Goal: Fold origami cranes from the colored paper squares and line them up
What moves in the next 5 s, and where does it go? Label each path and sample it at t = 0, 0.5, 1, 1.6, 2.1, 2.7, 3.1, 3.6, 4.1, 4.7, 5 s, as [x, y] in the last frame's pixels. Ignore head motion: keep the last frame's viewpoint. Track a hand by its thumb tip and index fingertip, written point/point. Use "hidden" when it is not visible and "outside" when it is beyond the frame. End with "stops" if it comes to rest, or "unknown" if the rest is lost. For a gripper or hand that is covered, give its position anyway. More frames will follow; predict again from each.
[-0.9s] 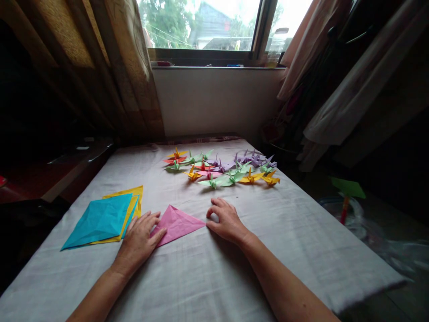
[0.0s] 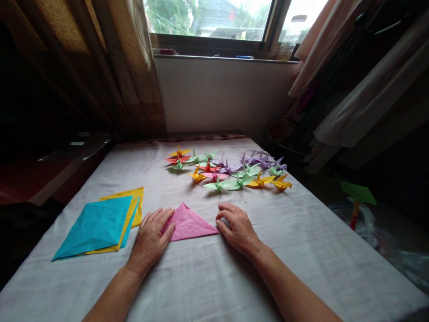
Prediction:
left hand: [171, 225]/[173, 212] [172, 225]/[174, 213] [172, 225]/[174, 213] [173, 225]/[175, 213] [172, 225]/[174, 214] [172, 225]/[174, 213] [172, 225]/[174, 213] [172, 225]/[174, 213] [172, 225]/[174, 213] [181, 239]/[181, 217] [181, 239]/[184, 230]
right hand: [219, 222]/[216, 222] [220, 222]/[216, 222] [219, 223]/[216, 222] [220, 223]/[216, 223] [220, 223]/[216, 222] [219, 222]/[216, 222] [219, 223]/[216, 222] [220, 223]/[216, 222] [214, 224]/[211, 218] [206, 236]/[203, 227] [207, 233]/[203, 227]

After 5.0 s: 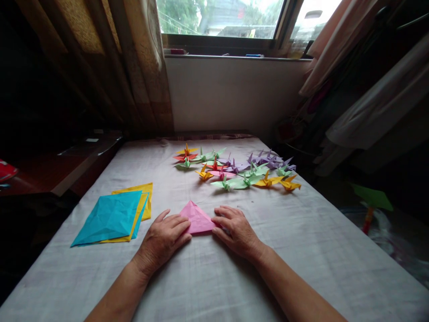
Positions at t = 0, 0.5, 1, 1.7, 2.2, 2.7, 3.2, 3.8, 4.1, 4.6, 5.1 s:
pink paper square: [194, 219] [194, 216] [193, 221] [194, 234] [194, 237] [195, 235] [203, 237] [201, 241] [203, 241] [205, 236] [204, 233]
left hand: [189, 234]/[191, 225] [188, 229]/[191, 226] [190, 238]/[193, 230] [185, 249]/[193, 245] [182, 252]/[191, 249] [184, 243]/[189, 240] [187, 244]/[197, 234] [185, 236]/[190, 229] [181, 235]/[185, 234] [177, 242]/[181, 243] [193, 267]/[195, 251]
right hand: [214, 229]/[210, 223] [216, 225]/[211, 225] [209, 239]/[206, 243] [212, 233]/[204, 229] [213, 233]/[205, 227] [211, 226]/[209, 228] [213, 226]/[210, 232] [209, 230]/[209, 235] [210, 226]/[210, 236] [224, 214]/[223, 206] [225, 222]/[217, 219]

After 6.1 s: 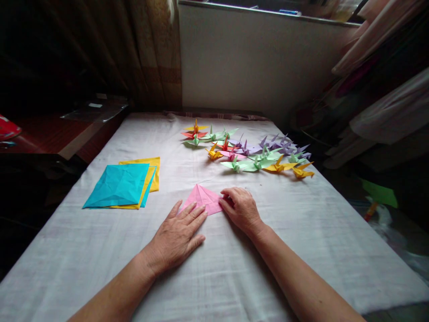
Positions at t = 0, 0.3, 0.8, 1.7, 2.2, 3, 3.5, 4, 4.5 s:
left hand: [205, 237]/[208, 215] [203, 238]/[207, 214] [187, 248]/[193, 220] [183, 240]/[189, 217] [167, 248]/[176, 224] [12, 249]/[19, 225] unknown
right hand: [222, 198]/[221, 196] [211, 224]/[202, 210] [235, 230]/[228, 207] [186, 244]/[185, 219] [214, 228]/[218, 207] [221, 225]/[223, 207] [220, 226]/[222, 210] stops

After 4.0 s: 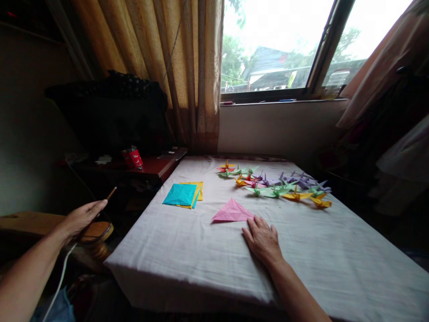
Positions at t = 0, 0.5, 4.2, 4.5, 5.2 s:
smartphone with white cable: [96, 212] [134, 212] [97, 221] stops
left hand: [108, 201]/[106, 209] [129, 198]/[149, 198] [109, 219]/[100, 218] [108, 220]/[99, 217] [110, 219]/[100, 213]

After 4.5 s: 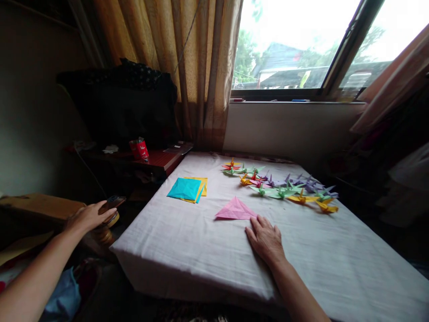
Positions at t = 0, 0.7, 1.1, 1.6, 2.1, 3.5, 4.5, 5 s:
left hand: [114, 207]/[105, 204] [116, 207]/[106, 200] [197, 208]/[198, 200] [220, 210]/[223, 209] [223, 225]/[231, 219] [189, 195]/[188, 184] [189, 195]/[189, 187] [198, 196]/[198, 188]
right hand: [248, 228]/[250, 219] [249, 228]/[251, 220] [248, 228]/[248, 219] [244, 213]/[243, 197] [244, 224]/[240, 225] [252, 218]/[246, 218] stops

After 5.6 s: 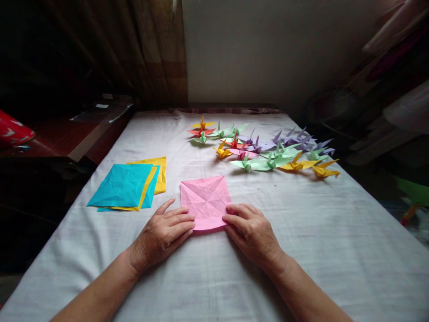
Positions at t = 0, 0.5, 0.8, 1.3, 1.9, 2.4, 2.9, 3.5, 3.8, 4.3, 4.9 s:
left hand: [190, 229]/[197, 227] [196, 215]/[196, 213] [200, 215]/[208, 210] [211, 236]/[217, 219] [210, 236]/[216, 219] [210, 235]/[216, 218] [209, 234]/[217, 221] [207, 236]/[217, 224] [205, 238]/[214, 223] [179, 231]/[189, 219] [180, 227]/[184, 214]
right hand: [227, 222]/[221, 219] [228, 222]/[227, 225] [232, 219]/[231, 221] [232, 218]/[231, 221] [237, 219]/[232, 220] [229, 221]/[223, 222] [226, 229]/[220, 224] [232, 227]/[227, 226] [235, 229]/[228, 226] stops

